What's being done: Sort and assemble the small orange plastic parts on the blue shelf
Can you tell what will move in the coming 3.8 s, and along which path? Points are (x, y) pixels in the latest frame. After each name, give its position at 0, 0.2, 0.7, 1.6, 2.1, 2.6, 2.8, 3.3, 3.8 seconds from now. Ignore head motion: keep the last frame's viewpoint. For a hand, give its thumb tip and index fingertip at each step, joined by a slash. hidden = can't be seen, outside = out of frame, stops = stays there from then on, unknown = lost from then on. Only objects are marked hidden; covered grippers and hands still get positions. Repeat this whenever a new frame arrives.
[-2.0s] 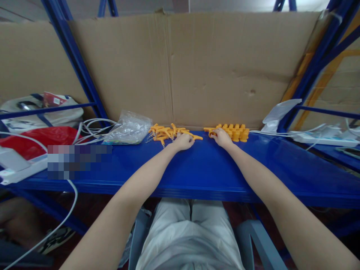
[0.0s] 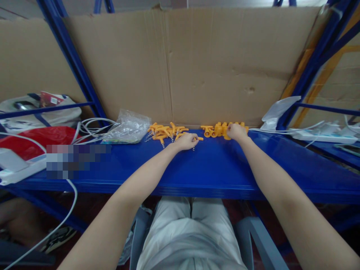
orange T-handle corkscrew: (196, 140) (196, 140) (195, 141) (195, 141) (194, 141) (192, 137) stops
orange plastic sleeve: (227, 135) (226, 137) (223, 139) (214, 140) (208, 140) (204, 135) stops
left hand: (196, 140)/(197, 142) (190, 141)/(198, 140) (190, 141)/(193, 140) (189, 141)/(194, 139) (189, 141)/(193, 139) (189, 140)/(191, 136) (188, 139)/(190, 135) (189, 138)/(190, 133) (190, 137)/(190, 132)
right hand: (228, 129)/(227, 129) (225, 135)/(224, 130) (220, 139)/(221, 136) (215, 140)/(211, 138) (209, 143)/(207, 140) (205, 137)/(202, 134) (205, 138)/(204, 132) (203, 128)/(206, 134) (204, 124)/(206, 136)

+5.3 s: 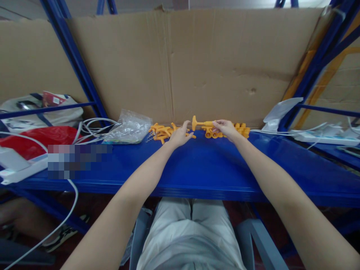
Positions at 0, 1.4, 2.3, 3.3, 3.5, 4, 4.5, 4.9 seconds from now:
orange T-handle corkscrew: (196, 124) (207, 126) stops
orange plastic sleeve: (209, 124) (209, 133) (209, 133) (209, 133) (209, 133) (209, 133) (209, 133) hidden
orange plastic sleeve: hidden hidden (226, 132) (225, 134) (225, 135) (221, 135) (212, 135) (208, 135)
left hand: (191, 134)/(190, 125) (190, 141)/(194, 141) (193, 141)/(192, 140) (189, 143)/(187, 145) (189, 143)/(187, 145) (187, 142)/(189, 139) (188, 141)/(190, 136) (188, 140)/(190, 135)
right hand: (208, 121)/(209, 124) (220, 127)/(217, 121) (225, 132)/(221, 130) (225, 130)/(223, 127) (223, 132)/(224, 129) (220, 139)/(217, 135) (212, 138)/(209, 135) (210, 137)/(205, 134)

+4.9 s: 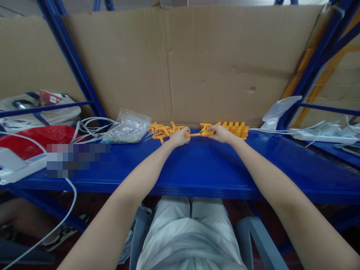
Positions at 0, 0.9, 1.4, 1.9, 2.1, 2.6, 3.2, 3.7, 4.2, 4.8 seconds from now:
orange T-handle corkscrew: (191, 135) (191, 135) (191, 135) (191, 135) (191, 134) (191, 135) (190, 135) (190, 135) (190, 135) (193, 122)
orange plastic sleeve: (207, 133) (206, 133) (205, 134) (204, 133) (204, 133) (204, 133) (203, 133) (203, 134) (203, 134) (206, 123)
left hand: (187, 139)/(189, 134) (189, 139)/(189, 134) (189, 139)/(190, 134) (189, 139)/(189, 133) (189, 139)/(189, 133) (189, 139)/(188, 133) (189, 139)/(189, 133) (189, 139)/(188, 133) (188, 138)/(188, 134) (183, 134)/(183, 122)
right hand: (209, 136)/(204, 132) (206, 136)/(202, 132) (205, 130)/(208, 135) (206, 133)/(207, 134) (204, 128)/(209, 137) (206, 135)/(205, 130) (204, 129)/(207, 137) (204, 128)/(208, 136) (206, 128)/(207, 137) (206, 123)/(208, 120)

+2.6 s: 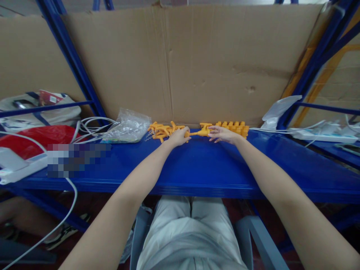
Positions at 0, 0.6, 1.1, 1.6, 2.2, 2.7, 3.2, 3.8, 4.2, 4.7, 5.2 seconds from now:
orange T-handle corkscrew: (191, 134) (190, 134) (190, 134) (190, 134) (193, 121) (193, 124) (195, 127) (198, 128) stops
orange plastic sleeve: (204, 133) (203, 133) (203, 134) (203, 134) (206, 122) (200, 127) (199, 130) (199, 133) stops
left hand: (189, 138)/(188, 133) (189, 138)/(189, 133) (189, 138)/(188, 133) (188, 138)/(188, 133) (183, 133)/(183, 121) (181, 139)/(183, 132) (181, 139)/(183, 133) (181, 139)/(184, 133) (181, 138)/(183, 134) (179, 133)/(182, 134) (180, 122)/(183, 124)
right hand: (206, 134)/(205, 129) (204, 129)/(207, 136) (204, 127)/(208, 136) (206, 127)/(207, 137) (206, 123)/(208, 120) (198, 126)/(196, 123) (194, 132)/(191, 130) (197, 133)/(199, 130) (200, 132)/(202, 131) (210, 122)/(209, 120) unknown

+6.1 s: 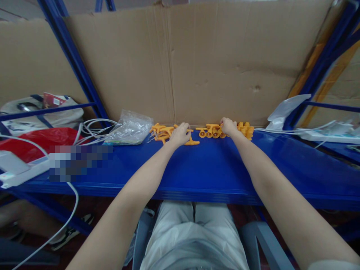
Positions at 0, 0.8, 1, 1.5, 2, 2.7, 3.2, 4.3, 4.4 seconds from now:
orange T-handle corkscrew: (191, 141) (193, 143) (193, 143) (190, 145) (194, 139) (196, 139) (195, 138) stops
orange plastic sleeve: (223, 126) (224, 124) (225, 122) (225, 138) (223, 135) (220, 136) (218, 135) (212, 136) (211, 136)
left hand: (189, 133)/(190, 132) (194, 139)/(189, 142) (195, 139)/(187, 141) (192, 143)/(187, 143) (194, 137)/(194, 138) (196, 139)/(194, 141) (194, 138)/(194, 139) stops
right hand: (223, 127)/(219, 123) (224, 124)/(221, 121) (226, 122)/(224, 117) (222, 138)/(222, 135) (222, 139)/(219, 133) (220, 138)/(216, 134) (218, 136)/(211, 132) (213, 139)/(206, 132) (213, 139)/(205, 132)

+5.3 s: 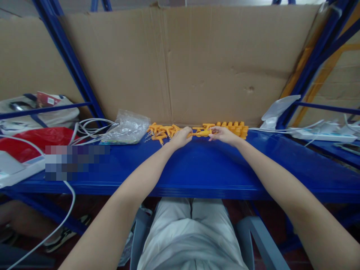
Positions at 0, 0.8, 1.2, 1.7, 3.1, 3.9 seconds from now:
right hand: (207, 135)/(204, 131) (206, 133)/(208, 138) (207, 136)/(205, 129) (205, 135)/(208, 135) (204, 128)/(206, 130) (207, 123)/(211, 135)

